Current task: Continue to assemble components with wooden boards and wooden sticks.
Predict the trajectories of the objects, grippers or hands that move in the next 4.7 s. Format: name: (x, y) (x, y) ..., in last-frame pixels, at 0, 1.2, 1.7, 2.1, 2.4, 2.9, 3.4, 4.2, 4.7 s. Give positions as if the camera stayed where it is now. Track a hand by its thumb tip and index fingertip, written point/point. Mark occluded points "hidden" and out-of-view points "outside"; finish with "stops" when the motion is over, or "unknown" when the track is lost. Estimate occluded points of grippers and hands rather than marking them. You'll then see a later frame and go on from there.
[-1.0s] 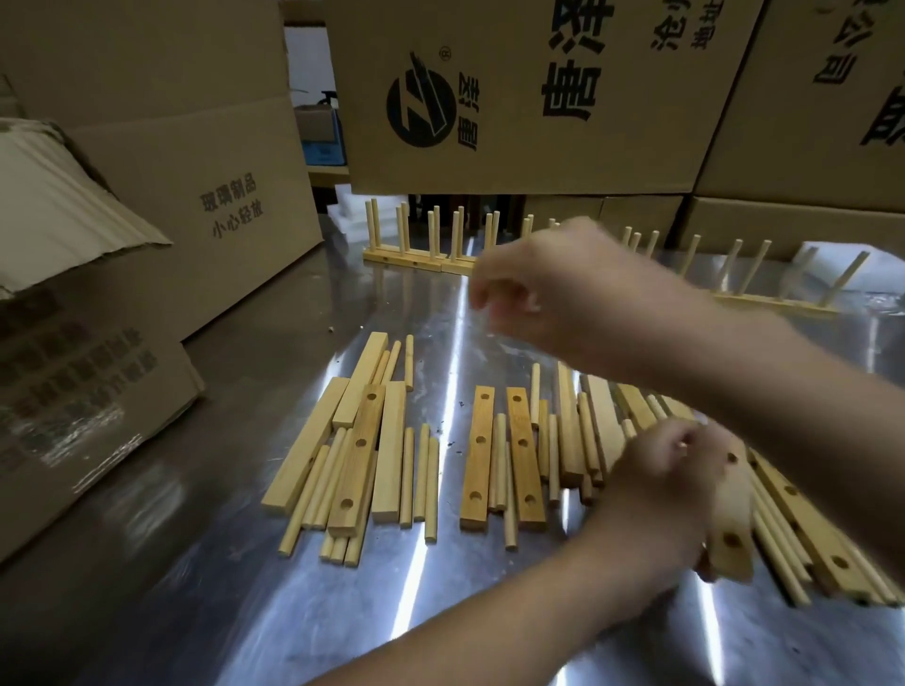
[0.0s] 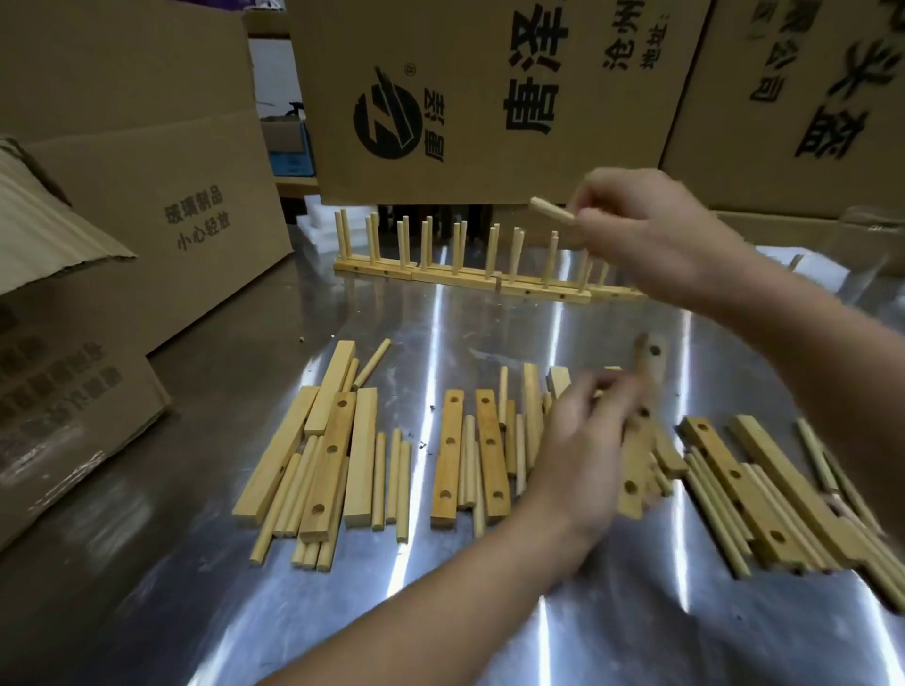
wooden board with holes: (641, 424) (499, 351) (493, 361) (499, 359) (467, 359) (492, 394) (499, 402) (527, 398) (538, 384)
wooden stick: (560, 214) (633, 377) (664, 354) (646, 369) (657, 397) (651, 418) (655, 420) (643, 380) (646, 383)
left hand: (635, 375)/(653, 392) (537, 325)/(572, 340) (542, 325)/(591, 349) (555, 325)/(605, 344) (522, 326)/(554, 350) (580, 364)/(615, 396) (586, 366)/(620, 397) (608, 350)/(644, 363) (614, 356)/(639, 350)
right hand: (564, 213)/(562, 237) (634, 384)/(635, 393) (674, 363)/(663, 378) (658, 367)/(645, 383) (636, 388)/(643, 388) (619, 399)/(641, 420) (617, 401)/(651, 424) (639, 380)/(642, 408) (660, 368)/(647, 424)

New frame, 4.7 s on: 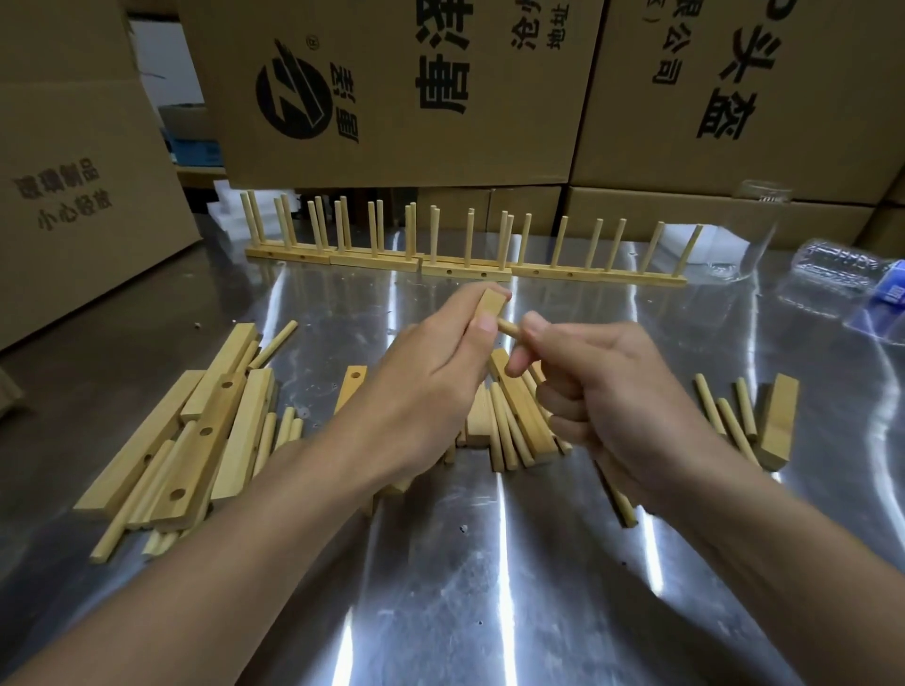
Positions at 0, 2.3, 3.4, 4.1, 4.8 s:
wooden board with holes: (464, 365) (410, 357) (420, 369) (424, 372) (426, 394)
wooden stick: (520, 334) (454, 243) (497, 287) (508, 307) (510, 313)
wooden stick: (274, 344) (465, 279) (472, 367) (444, 371) (441, 374)
left hand: (485, 307)/(517, 303) (432, 290)/(478, 312) (438, 282)/(467, 337) (433, 273)/(477, 304) (449, 268)/(485, 306)
right hand: (533, 318)/(522, 375) (479, 304)/(470, 305) (469, 370)/(456, 340) (461, 371)/(438, 386) (446, 382)/(443, 408)

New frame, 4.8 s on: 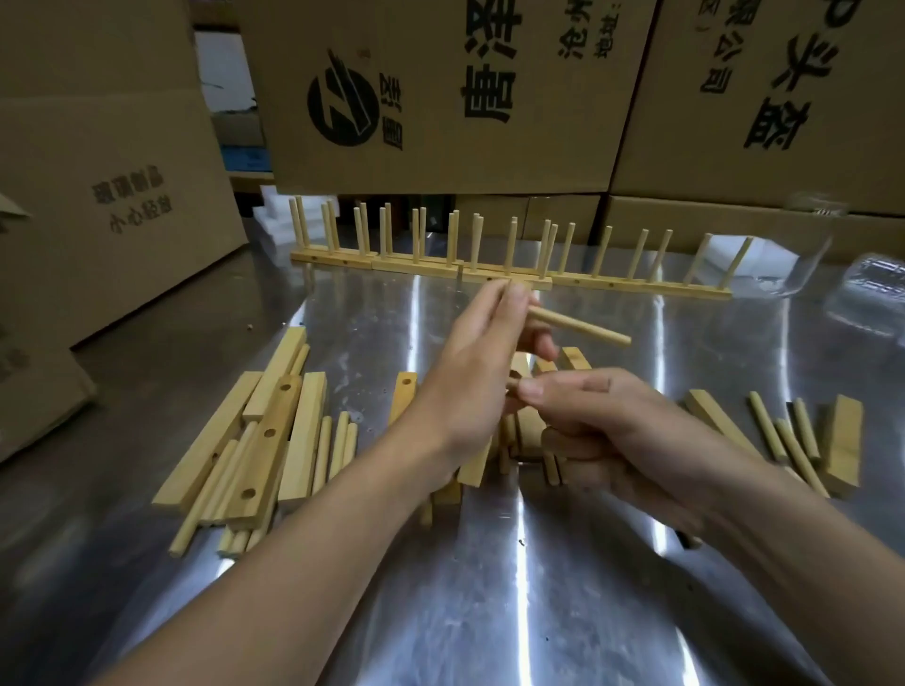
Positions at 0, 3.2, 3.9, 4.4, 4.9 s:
wooden board with holes: (489, 403) (454, 381) (436, 375) stops
wooden stick: (578, 325) (483, 295) (465, 287) stops
wooden stick: (520, 386) (502, 341) (484, 330) stops
wooden stick: (298, 361) (380, 82) (541, 404) (545, 416) (544, 402)
left hand: (519, 279)/(551, 317) (435, 310)/(466, 328) (423, 304)/(453, 319) stops
right hand: (514, 393)/(506, 418) (421, 149)/(409, 90) (539, 399)/(528, 376) (540, 399)/(542, 350) (542, 404)/(552, 383)

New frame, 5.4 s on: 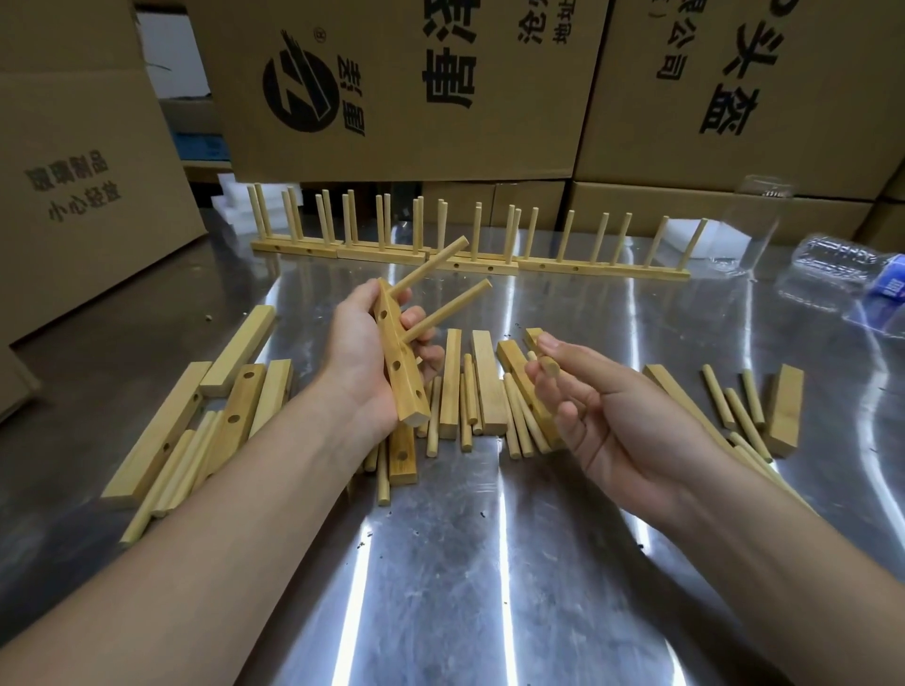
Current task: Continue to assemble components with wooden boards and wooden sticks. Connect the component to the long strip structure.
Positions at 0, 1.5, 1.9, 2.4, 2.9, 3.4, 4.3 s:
wooden board with holes: (400, 355) (442, 358) (463, 349) (481, 334) (446, 314) (547, 279) hidden
wooden stick: (428, 266) (509, 280) (543, 277) (560, 266) (427, 210) (510, 238) hidden
wooden stick: (447, 310) (510, 353) (531, 360) (547, 355) (483, 259) (554, 240) hidden
wooden stick: (549, 368) (498, 429) (470, 431) (498, 433) (542, 303) (601, 243) hidden
left hand: (384, 284)/(421, 298) (436, 258)/(471, 290) (465, 245)/(498, 281) (479, 243)/(514, 273) (375, 245)/(417, 245) (604, 360)/(624, 377) unknown
right hand: (540, 343)/(531, 346) (469, 433)/(461, 430) (471, 428)/(470, 466) (485, 427)/(477, 459) (508, 349)/(498, 357) (596, 281)/(595, 280) unknown

